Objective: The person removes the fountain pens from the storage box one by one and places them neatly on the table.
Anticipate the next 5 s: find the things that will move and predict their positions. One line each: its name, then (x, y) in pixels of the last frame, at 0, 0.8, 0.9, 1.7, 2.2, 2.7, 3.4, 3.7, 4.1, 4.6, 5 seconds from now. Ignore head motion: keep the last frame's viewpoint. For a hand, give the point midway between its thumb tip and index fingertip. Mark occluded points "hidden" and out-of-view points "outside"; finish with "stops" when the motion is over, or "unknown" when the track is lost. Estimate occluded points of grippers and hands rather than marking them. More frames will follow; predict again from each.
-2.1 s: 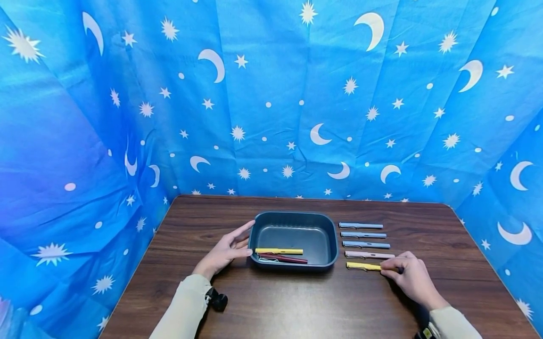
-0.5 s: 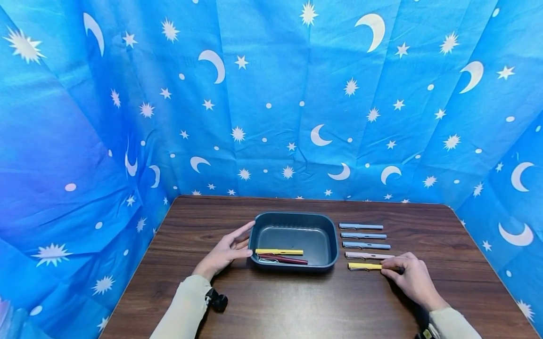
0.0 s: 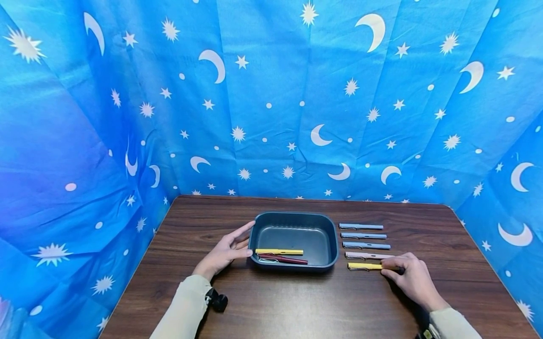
right hand: (367, 264) (365, 235) (363, 233) (319, 221) (297, 219) (281, 227) (276, 240) (277, 245) (278, 246) (279, 240) (279, 237)

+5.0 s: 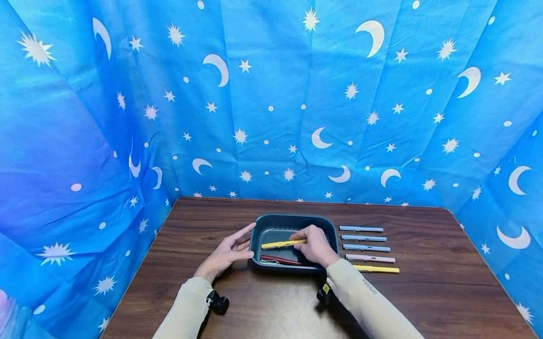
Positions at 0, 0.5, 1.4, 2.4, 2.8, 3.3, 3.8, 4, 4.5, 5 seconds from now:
yellow fountain pen: (285, 244) (286, 238) (301, 236) (356, 241) (374, 251) (379, 265) (378, 273) (377, 277) stops
right hand: (280, 239) (281, 236) (297, 235) (350, 241) (368, 250) (374, 262) (374, 271) (374, 274) (372, 278) (373, 279)

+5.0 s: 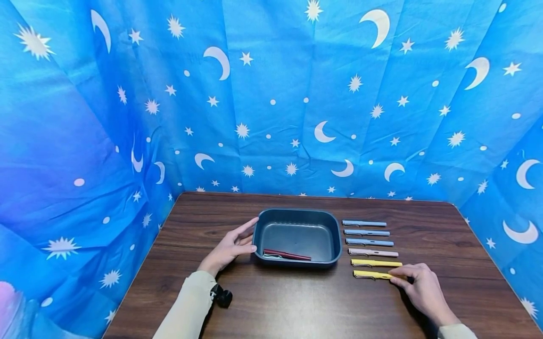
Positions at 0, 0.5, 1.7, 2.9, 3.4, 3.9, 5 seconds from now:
right hand: (375, 274) (375, 272) (375, 271) (354, 229) (324, 219) (298, 220) (278, 241)

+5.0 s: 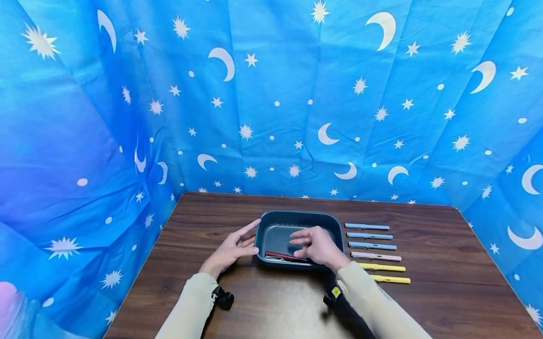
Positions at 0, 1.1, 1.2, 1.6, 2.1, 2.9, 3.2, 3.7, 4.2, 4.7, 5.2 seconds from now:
dark red fountain pen: (289, 257) (289, 256) (289, 255) (289, 254) (289, 249) (293, 238) (296, 238) (308, 237) (323, 238) (343, 242) (365, 250)
right hand: (280, 243) (285, 251) (285, 250) (286, 247) (283, 244) (285, 237) (288, 237) (300, 237) (316, 237) (334, 241) (354, 251)

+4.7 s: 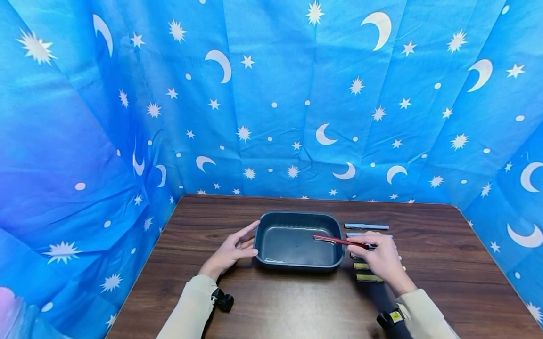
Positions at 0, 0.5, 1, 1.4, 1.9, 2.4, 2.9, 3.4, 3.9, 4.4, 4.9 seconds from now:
dark red fountain pen: (342, 242) (365, 250) (375, 261) (380, 270) (383, 281) (383, 290) (384, 291) (384, 290) (384, 292) (384, 292) (377, 292)
right hand: (333, 242) (354, 251) (368, 260) (374, 270) (379, 280) (381, 288) (379, 290) (379, 289) (378, 289) (380, 289) (381, 283)

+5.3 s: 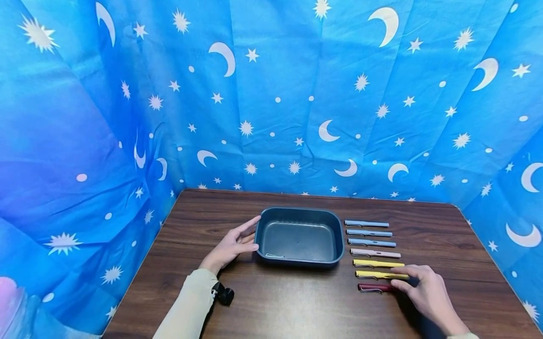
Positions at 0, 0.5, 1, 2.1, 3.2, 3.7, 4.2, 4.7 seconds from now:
pale green fountain pen: (283, 258) (283, 258) (283, 258) (283, 258) (286, 255) (288, 255) (288, 246) (286, 242)
right hand: (377, 274) (351, 253) (306, 239) (298, 249) (293, 249) (293, 248) (291, 244) (289, 239)

